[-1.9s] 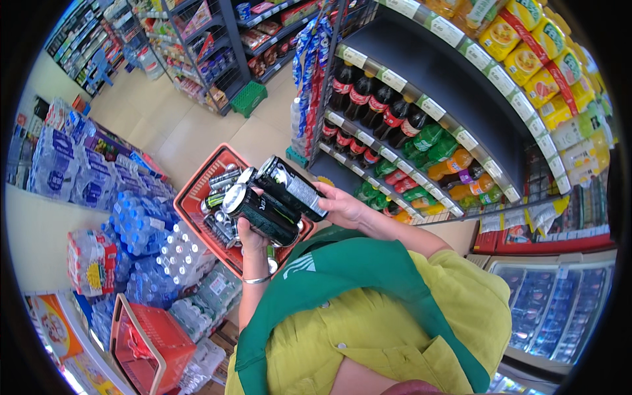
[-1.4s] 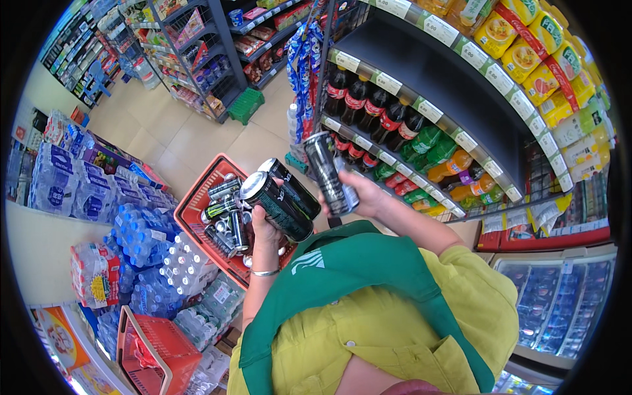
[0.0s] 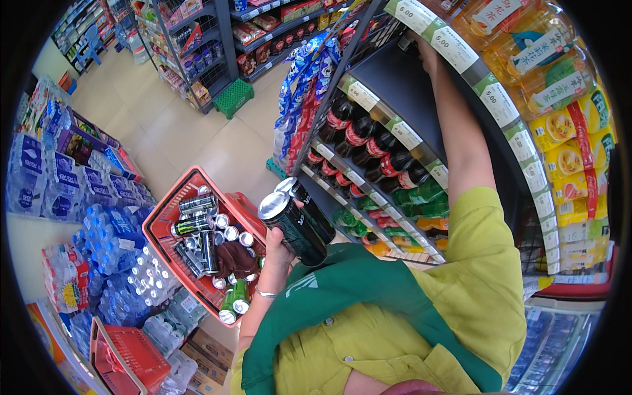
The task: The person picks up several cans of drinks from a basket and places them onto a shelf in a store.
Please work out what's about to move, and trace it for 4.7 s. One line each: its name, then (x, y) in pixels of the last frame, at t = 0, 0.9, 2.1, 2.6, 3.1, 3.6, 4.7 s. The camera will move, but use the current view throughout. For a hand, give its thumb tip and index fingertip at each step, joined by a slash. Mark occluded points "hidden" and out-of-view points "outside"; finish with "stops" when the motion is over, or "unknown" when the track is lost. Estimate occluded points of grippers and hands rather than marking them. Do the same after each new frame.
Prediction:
black Monster energy can: (309, 208) (319, 207) (429, 65) (418, 45) (417, 48) hidden hidden
black Monster energy can: (293, 229) (287, 229) (279, 243) (288, 235) (300, 225) (308, 208) (411, 67)
left hand: (273, 233)/(294, 204) (248, 222)/(288, 186) (263, 243)/(286, 211) (272, 236)/(291, 211) (286, 227)/(303, 198) (259, 200)/(315, 171) (345, 219)/(338, 188)
right hand: (409, 29)/(421, 23) (410, 66)/(409, 57) (440, 68)/(445, 49) (433, 51)/(436, 41) (425, 57)/(430, 57) (344, 227)/(334, 183) (419, 54)/(422, 51)

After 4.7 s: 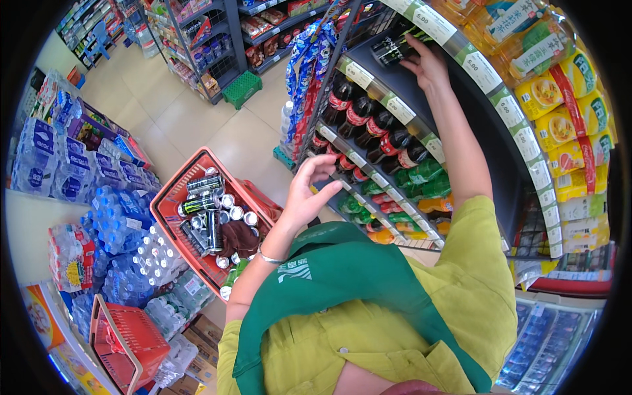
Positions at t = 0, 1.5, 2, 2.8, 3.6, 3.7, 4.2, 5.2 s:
black Monster energy can: (397, 46) (392, 24) (392, 24) (392, 24) (392, 24) (392, 24) (392, 24) (410, 53)
black Monster energy can: (213, 230) (212, 223) (223, 229) (239, 217) (239, 222) (242, 221) (257, 224) (277, 222)
left hand: (340, 186)/(332, 157) (229, 229)/(211, 225) (258, 238)/(217, 220) (266, 240)/(230, 209) (267, 238)/(231, 212) (268, 237)/(233, 214) (276, 235)/(265, 214) (289, 234)/(283, 216)
right hand: (406, 36)/(411, 35) (292, 201)/(287, 185) (227, 229)/(228, 205) (261, 169)/(244, 181) (255, 178)/(244, 187) (257, 178)/(246, 187) (300, 130)/(302, 115) (422, 36)/(402, 39)

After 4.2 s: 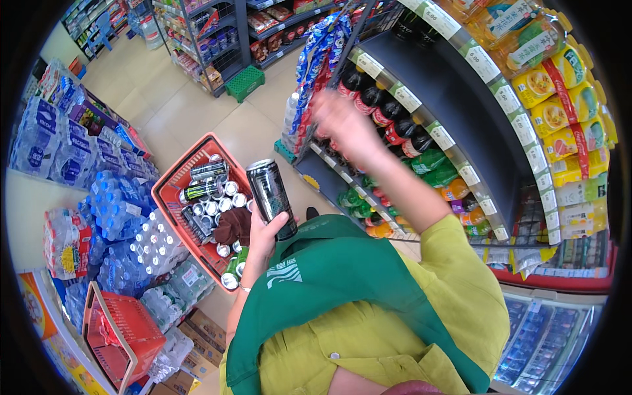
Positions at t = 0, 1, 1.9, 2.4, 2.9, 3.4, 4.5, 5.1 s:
black Monster energy can: (408, 24) (419, 49) (409, 31) (405, 21) hidden hidden hidden hidden
black Monster energy can: (272, 199) (290, 203) (289, 209) (296, 202) (318, 177) (409, 86) (390, 24) (393, 23)
left hand: (287, 214)/(275, 195) (300, 215)/(292, 198) (297, 221)/(290, 202) (304, 212)/(296, 194) (309, 176)/(318, 168) (315, 180)/(328, 170) (308, 203)/(312, 201) (293, 200)/(297, 198)
right hand: (318, 111)/(318, 99) (432, 35)/(413, 37) (404, 19)/(424, 16) (398, 14)/(418, 6) (345, 154)/(336, 134) (427, 59)/(400, 62) (387, 23)/(394, 7) (391, 27)/(396, 15)

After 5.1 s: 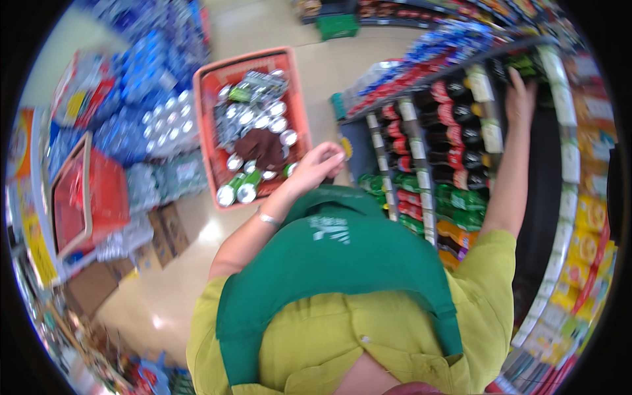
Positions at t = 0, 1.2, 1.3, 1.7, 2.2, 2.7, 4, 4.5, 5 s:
black Monster energy can: (224, 126) (232, 141) (236, 140) (265, 138) (330, 131) (522, 133) hidden hidden hidden
black Monster energy can: (242, 95) (242, 95) (242, 95) (242, 95) (242, 95) (242, 95) (241, 96) (226, 125) (251, 138)
left hand: (340, 155)/(343, 155) (234, 157)/(210, 131) (239, 154)/(219, 127) (272, 155)/(253, 120) (328, 181)/(317, 131) (391, 195)/(403, 174) (241, 157)/(241, 152) (245, 137)/(226, 110) (243, 111)/(257, 117)
right hand: (514, 69)/(521, 63) (230, 123)/(220, 132) (237, 122)/(224, 129) (269, 116)/(255, 122) (342, 134)/(325, 135) (544, 134)/(531, 126) (253, 111)/(254, 89) (244, 152)/(249, 123) (261, 118)/(240, 139)

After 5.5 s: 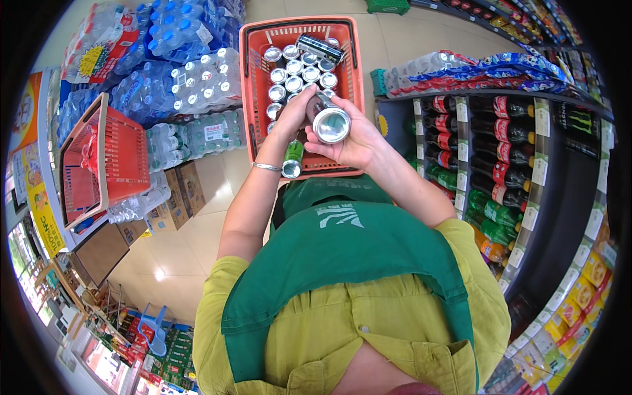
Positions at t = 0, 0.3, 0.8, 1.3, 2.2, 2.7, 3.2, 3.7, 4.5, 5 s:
black Monster energy can: (327, 118) (325, 118) (289, 127) (275, 151) (289, 148) (325, 161) (386, 164) (414, 171) (421, 166) (416, 169)
black Monster energy can: (320, 49) (320, 49) (320, 49) (316, 64) (349, 104) (383, 120) (524, 175) (572, 144) (573, 140) (577, 139)
left hand: (312, 84)/(325, 92) (312, 85)/(324, 96) (289, 105)/(289, 108) (263, 134)/(284, 138) (276, 116)/(307, 123) (311, 120)/(340, 127) (371, 115)/(394, 144) (400, 124)/(415, 153) (408, 125)/(420, 150) (405, 131)/(414, 150)
right hand: (337, 96)/(312, 113) (335, 95)/(310, 111) (301, 98)/(312, 87) (314, 57)/(308, 66) (329, 118)/(349, 78) (359, 129)/(391, 93) (505, 186)/(541, 174) (579, 145)/(586, 143) (585, 157)/(590, 138) (593, 147)/(598, 134)

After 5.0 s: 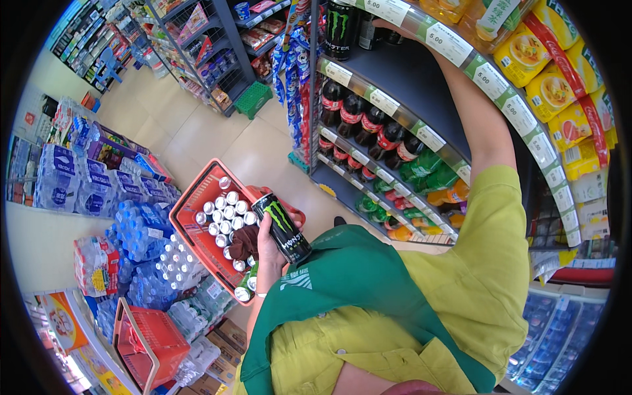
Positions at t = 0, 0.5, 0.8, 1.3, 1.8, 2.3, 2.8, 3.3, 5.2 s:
black Monster energy can: (340, 29) (340, 29) (340, 29) (340, 29) (340, 29) (339, 27) (367, 40) (399, 136) (366, 40)
black Monster energy can: (282, 229) (283, 233) (285, 228) (288, 220) (317, 176) (411, 102) (441, 87) (354, 35) (340, 28)
right hand: (379, 10)/outside (371, 12)/outside (362, 28)/(367, 24) (367, 34)/(371, 25) (316, 196)/(318, 145) (421, 91)/(404, 88) (448, 74)/(446, 65) (345, 43)/(361, 24) (411, 27)/(419, 17)

